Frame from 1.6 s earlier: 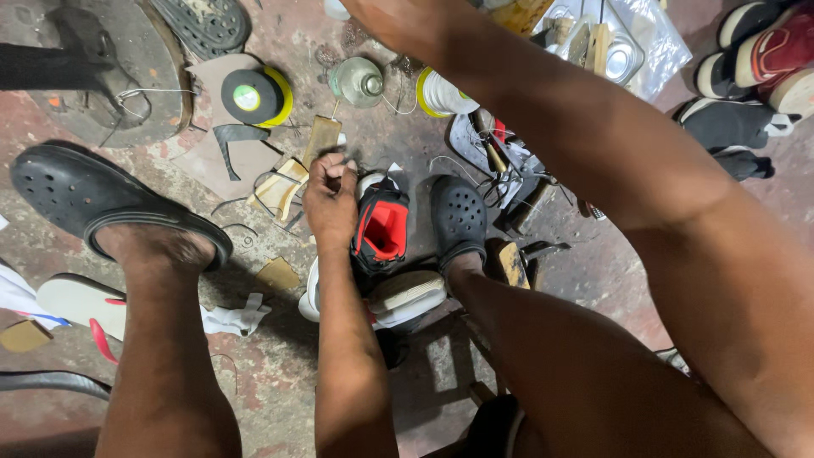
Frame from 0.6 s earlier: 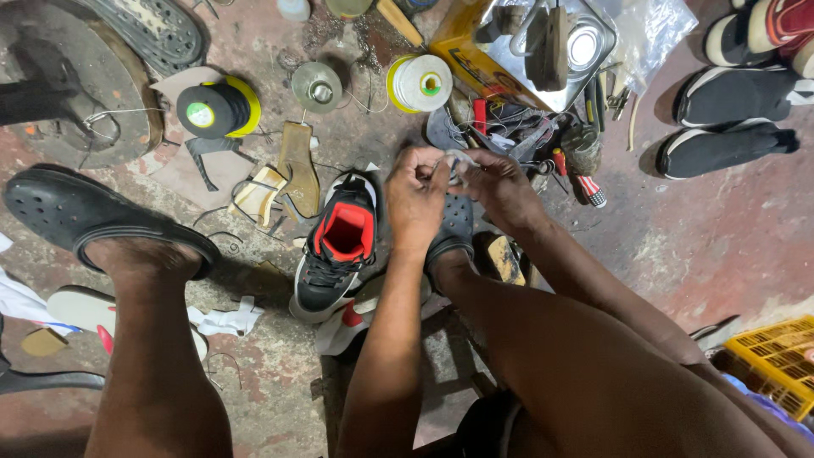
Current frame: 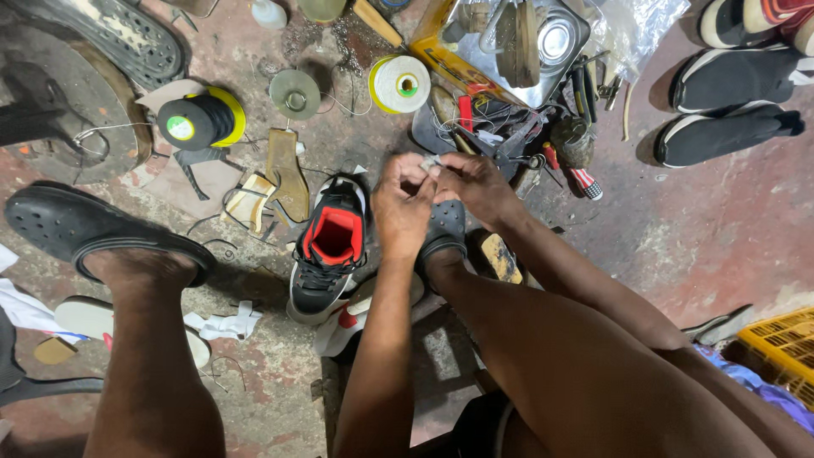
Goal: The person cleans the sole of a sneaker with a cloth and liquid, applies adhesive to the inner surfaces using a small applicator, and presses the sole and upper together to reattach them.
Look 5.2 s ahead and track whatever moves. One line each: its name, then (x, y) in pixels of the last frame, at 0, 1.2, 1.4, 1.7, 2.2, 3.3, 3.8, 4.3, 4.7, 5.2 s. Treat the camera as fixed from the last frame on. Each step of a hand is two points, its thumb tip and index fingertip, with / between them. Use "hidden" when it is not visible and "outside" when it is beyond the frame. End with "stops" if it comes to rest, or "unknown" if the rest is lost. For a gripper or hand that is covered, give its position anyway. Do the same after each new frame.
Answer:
clear glass bottle: (294, 94) (294, 94) (297, 95) (315, 121) (325, 153) (335, 170) (328, 157) (271, 57) (251, 38) (245, 38)
small white cloth: (431, 165) (417, 165) (402, 160) (358, 114) (331, 102) (349, 114) (332, 101) (400, 135) (402, 171) (402, 175)
left hand: (435, 173)/(422, 164) (326, 128)/(266, 98) (333, 110)/(267, 66) (343, 140)/(295, 105) (355, 180)/(315, 145) (362, 194)/(325, 178) (357, 182)/(316, 142) (303, 70)/(225, 42) (282, 53)/(205, 27) (301, 109)/(268, 96)
right hand: (437, 171)/(428, 173) (421, 164)/(417, 159) (407, 164)/(402, 154) (366, 131)/(364, 113) (331, 105)/(331, 96) (344, 105)/(345, 111) (330, 100)/(329, 98) (405, 133)/(398, 137) (409, 170)/(402, 169) (409, 173)/(403, 171)

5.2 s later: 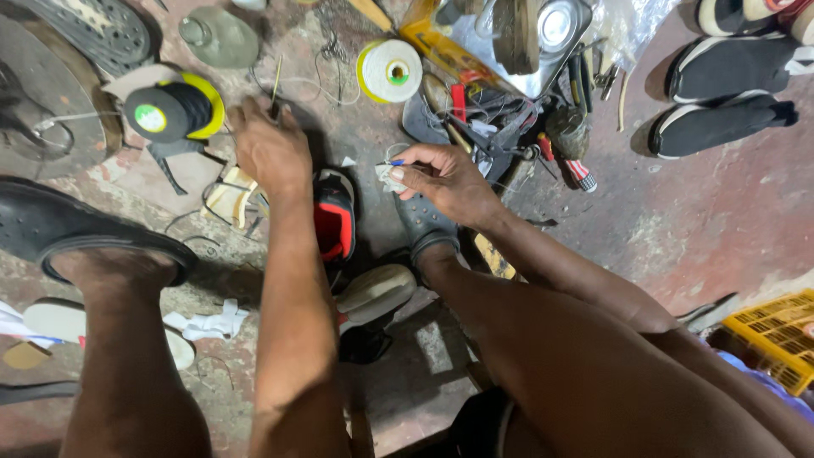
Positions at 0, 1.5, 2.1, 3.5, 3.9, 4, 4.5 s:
black, red and white sneaker with loose sole: (331, 232) (388, 286) (290, 161) hidden hidden hidden hidden
small white cloth: (390, 177) (511, 235) (668, 222) outside outside outside outside
left hand: (285, 110)/(249, 98) (388, 228)/(360, 226) (327, 157)/(307, 165) unknown
right hand: (397, 175)/(392, 172) (522, 233)/(514, 234) (665, 237)/(652, 232) outside outside outside outside

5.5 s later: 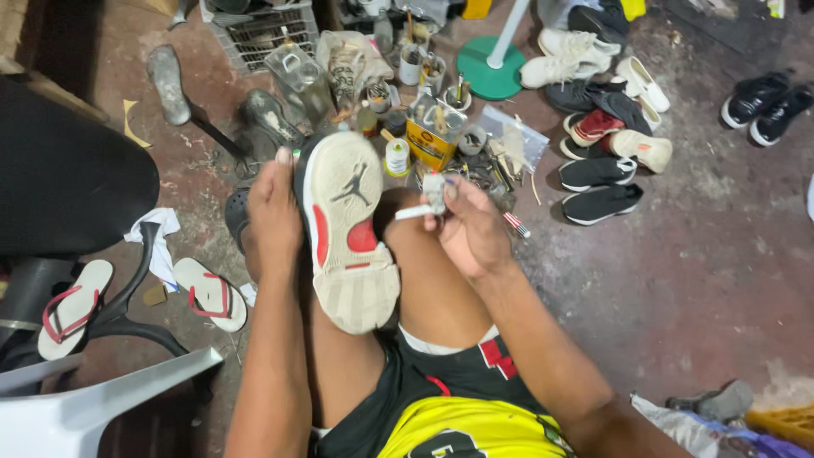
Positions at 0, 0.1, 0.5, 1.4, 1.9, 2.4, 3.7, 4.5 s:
black, red and white sneaker with loose sole: (346, 229) (334, 238) (334, 230) (342, 222) (341, 222) (339, 225) (333, 219) (325, 221)
small white cloth: (434, 193) (435, 201) (429, 205) (359, 274) (352, 279) (356, 282) (368, 269) (345, 269)
left hand: (279, 156)/(297, 168) (266, 190)/(262, 184) (419, 300)/(383, 250) (243, 323)/(267, 300) (263, 313)/(226, 298) (318, 290)/(289, 272) (324, 302)/(321, 281) (330, 271)/(292, 267)
right hand: (450, 186)/(436, 178) (452, 197)/(438, 189) (447, 203)/(435, 198) (368, 279)/(361, 263) (359, 290)/(354, 272) (360, 290)/(358, 274) (377, 279)/(371, 269) (353, 277)/(350, 258)

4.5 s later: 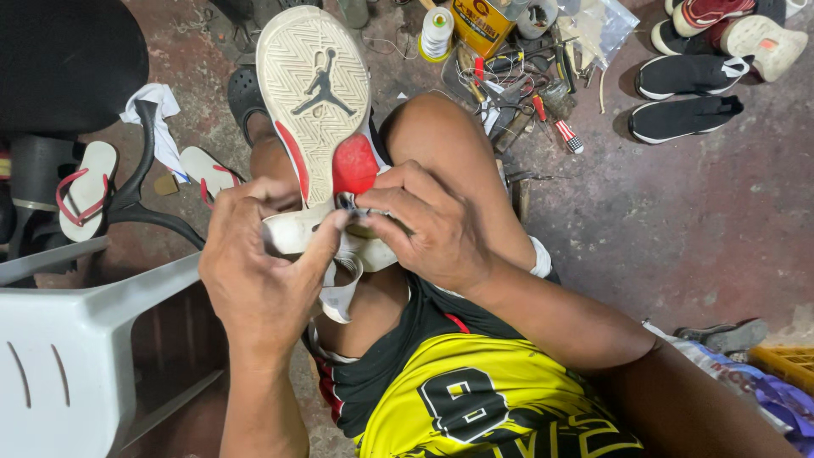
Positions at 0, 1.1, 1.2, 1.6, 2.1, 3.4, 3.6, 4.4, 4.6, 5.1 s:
black, red and white sneaker with loose sole: (331, 146) (340, 157) (341, 158) (317, 150) (322, 136) (356, 193) (353, 205) (327, 234) (322, 235) (335, 224)
small white cloth: (357, 214) (347, 264) (354, 264) hidden hidden (385, 231) (370, 245) (321, 266) (321, 251) hidden
left hand: (338, 220)/(286, 213) (292, 197)/(267, 227) (286, 198)/(264, 227) (314, 214)/(263, 176) (375, 312)/(366, 306) (309, 246)/(294, 231) (271, 249)/(279, 234) (273, 218)/(278, 231) (263, 215)/(279, 220) (309, 258)/(287, 227)
right hand: (367, 222)/(363, 201) (366, 263)/(342, 247) (378, 274)/(355, 257) (366, 261)/(356, 247) (366, 251)/(366, 234) (387, 239)/(385, 216) (374, 251)/(374, 235) (353, 258)/(324, 243) (350, 253)/(324, 237) (359, 234)/(355, 217)

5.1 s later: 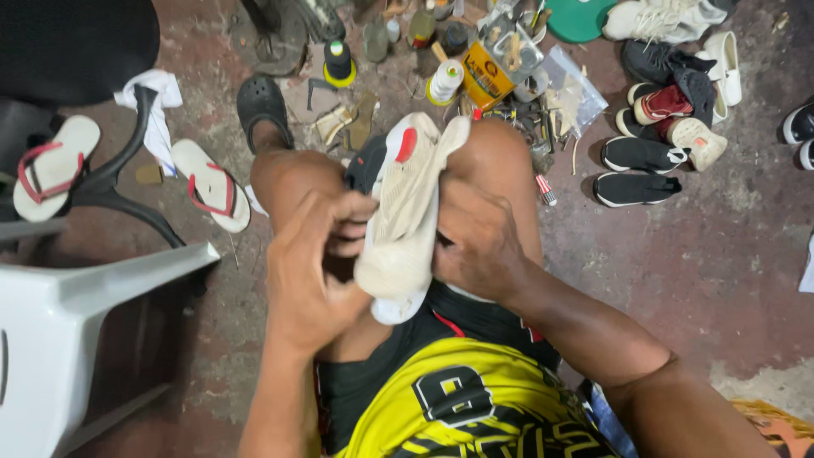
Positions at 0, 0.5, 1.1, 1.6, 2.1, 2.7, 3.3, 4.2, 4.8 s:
small white cloth: hidden hidden hidden hidden hidden (425, 315) (402, 229) (437, 231) (400, 253)
left hand: (376, 241)/(361, 210) (354, 222)/(354, 216) (347, 216)/(350, 214) (438, 301)/(398, 221) (418, 258)/(405, 230) (301, 237)/(337, 240) (302, 249)/(300, 222) (307, 248)/(299, 218) (309, 272)/(297, 246)
right hand: (410, 231)/(413, 213) (408, 232)/(399, 208) (410, 215)/(408, 205) (436, 262)/(439, 246) (428, 273)/(432, 252) (450, 325)/(439, 307) (404, 240)/(401, 224) (431, 242)/(420, 228) (402, 258)/(400, 244)

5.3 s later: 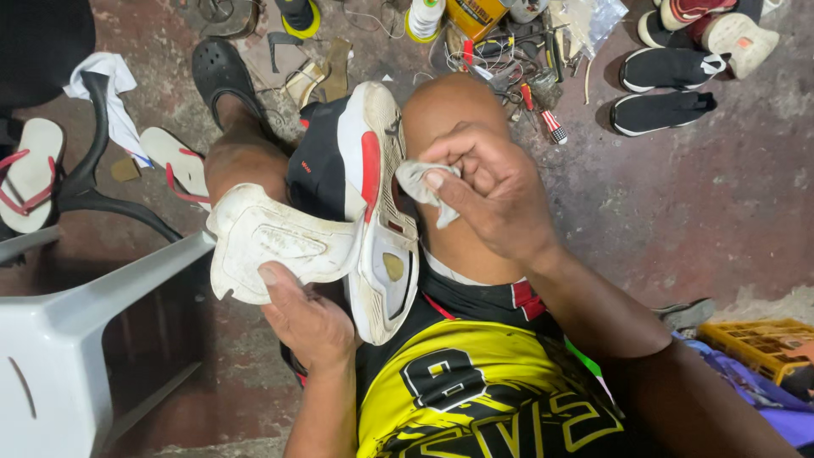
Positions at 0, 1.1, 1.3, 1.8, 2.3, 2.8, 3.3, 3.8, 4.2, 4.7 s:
black, red and white sneaker with loose sole: (373, 212) (384, 214) (389, 212) (382, 216) (395, 206) (396, 197) (369, 186) (365, 184) (371, 192) (369, 197)
small white cloth: (425, 184) (439, 205) (434, 239) (471, 193) (456, 233) (441, 305) (412, 256) (398, 272) (387, 300) (377, 311)
left hand: (267, 272)/(266, 241) (272, 268)/(287, 235) (251, 275)/(257, 227) (239, 289)/(243, 239) (272, 277)/(284, 245) (340, 306)/(316, 270) (372, 290)/(331, 265) (356, 307)/(334, 276) (278, 293)/(270, 237) (336, 261)/(295, 214)
right hand: (430, 180)/(425, 164) (451, 204)/(443, 192) (435, 241)/(426, 231) (476, 197)/(470, 185) (464, 232)/(456, 223) (454, 314)/(446, 303) (430, 270)/(414, 263) (407, 281)/(399, 272) (396, 306)/(388, 296) (392, 319)/(382, 310)

